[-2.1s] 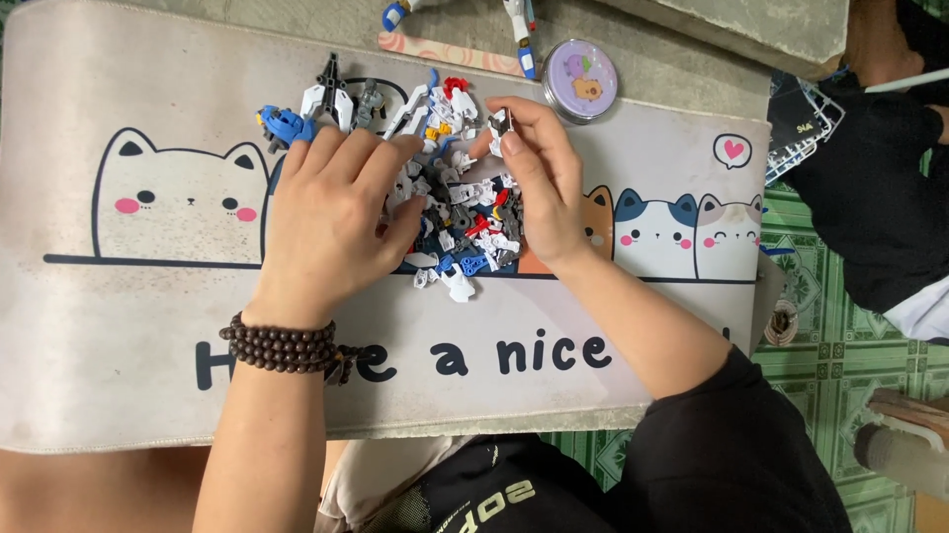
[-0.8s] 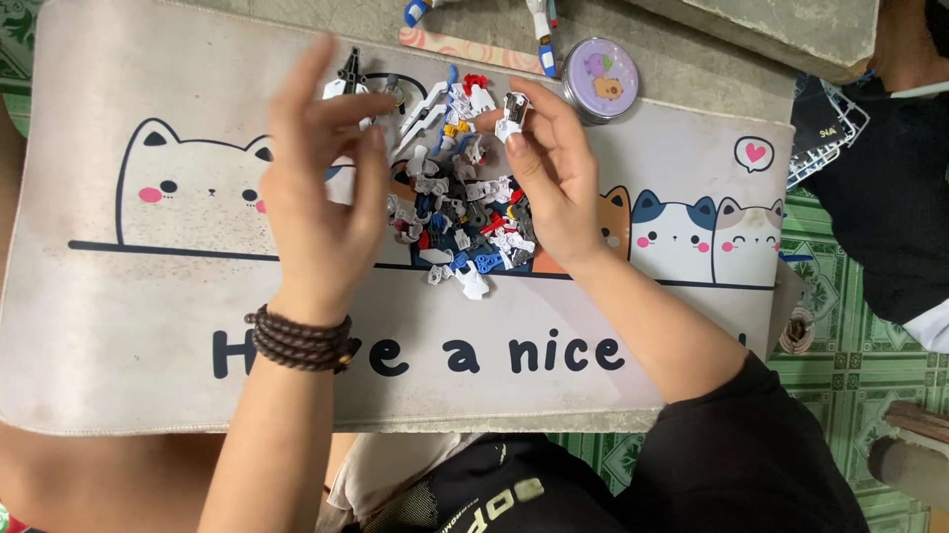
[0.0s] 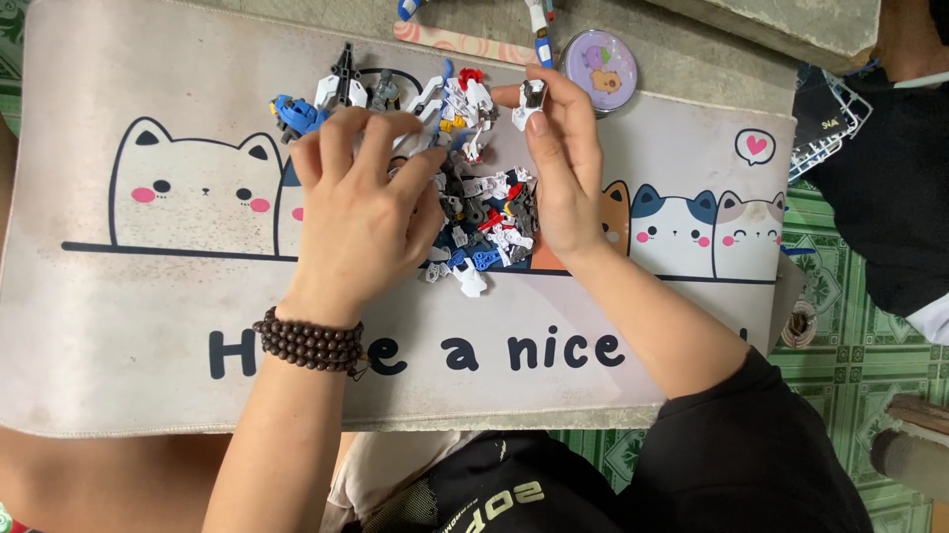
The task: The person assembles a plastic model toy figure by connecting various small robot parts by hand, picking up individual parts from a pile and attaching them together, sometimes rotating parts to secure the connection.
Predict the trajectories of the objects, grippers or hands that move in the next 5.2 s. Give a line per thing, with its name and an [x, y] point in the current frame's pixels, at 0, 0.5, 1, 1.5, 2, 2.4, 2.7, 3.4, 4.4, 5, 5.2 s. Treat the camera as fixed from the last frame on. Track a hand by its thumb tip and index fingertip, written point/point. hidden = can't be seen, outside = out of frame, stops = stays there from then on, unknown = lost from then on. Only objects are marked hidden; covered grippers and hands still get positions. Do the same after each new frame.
white and dark grey robot subassembly: [529, 102] [495, 119] [513, 106] [515, 110] [519, 108] [523, 108] [520, 108] [506, 117] [488, 132] [467, 174] [467, 176]
small white armor shell piece: hidden hidden hidden hidden hidden hidden hidden hidden [404, 146] [439, 150] [450, 158]
left hand: [422, 184]/[437, 141] [422, 210]/[467, 186] [482, 211]/[485, 161] [451, 184]/[456, 157] [491, 253]/[481, 208] [472, 218]/[453, 218] [442, 252]/[456, 231] [409, 162]/[404, 153] [392, 172]/[368, 109] [442, 180]/[425, 128] [445, 188]/[427, 119]
right hand: [533, 124]/[527, 71] [497, 140]/[493, 87] [513, 129]/[514, 78] [520, 125]/[513, 81] [528, 124]/[514, 82] [530, 123]/[519, 79] [528, 125]/[518, 81] [495, 153]/[511, 85] [478, 168]/[495, 102] [461, 201]/[479, 144] [458, 203]/[481, 151]

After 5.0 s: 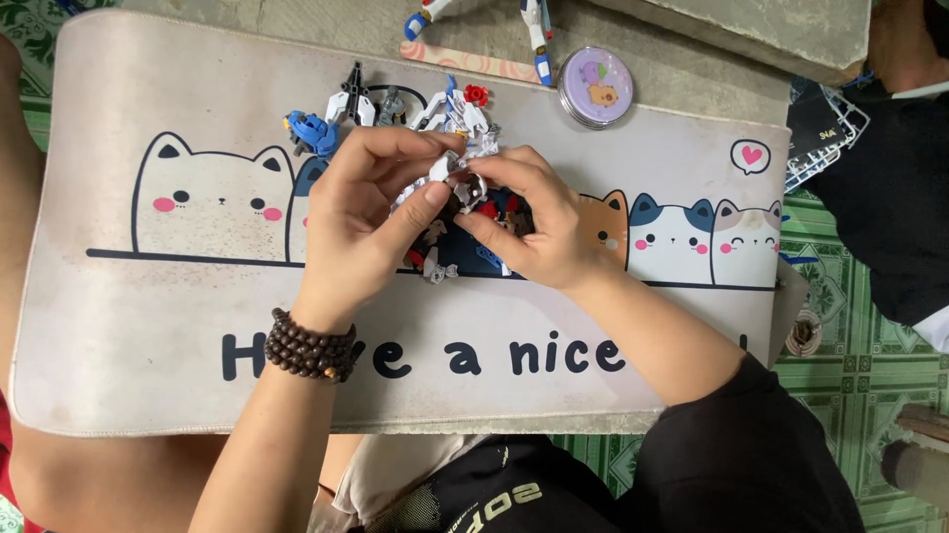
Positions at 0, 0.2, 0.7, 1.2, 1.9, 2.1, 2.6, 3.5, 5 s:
small white armor shell piece: [442, 169] [453, 177] [457, 182] [457, 184] [457, 186] [459, 186] [461, 188] [463, 190] hidden
left hand: [446, 197]/[429, 149] [448, 205]/[431, 141] [453, 207]/[439, 142] [458, 211]/[439, 144] [456, 209]/[450, 176] [451, 205]/[452, 174] [457, 211]/[449, 162] [455, 207]/[452, 166] [449, 203]/[468, 166]
right hand: [464, 216]/[480, 163] [461, 219]/[483, 170] [460, 222]/[495, 171] [462, 222]/[491, 172] [459, 224]/[485, 179] [457, 224]/[486, 181] [462, 220]/[488, 178] [463, 218]/[499, 176] [482, 214]/[494, 158]

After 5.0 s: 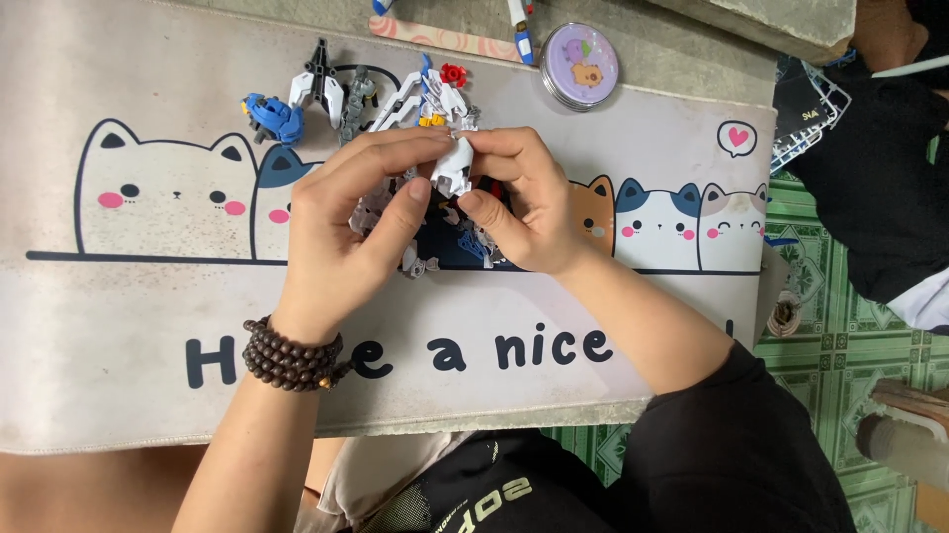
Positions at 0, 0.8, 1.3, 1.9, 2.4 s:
right hand: [463, 202]/[474, 143] [467, 195]/[466, 140] [460, 195]/[460, 143] [455, 199]/[454, 144] [455, 200]/[452, 143]

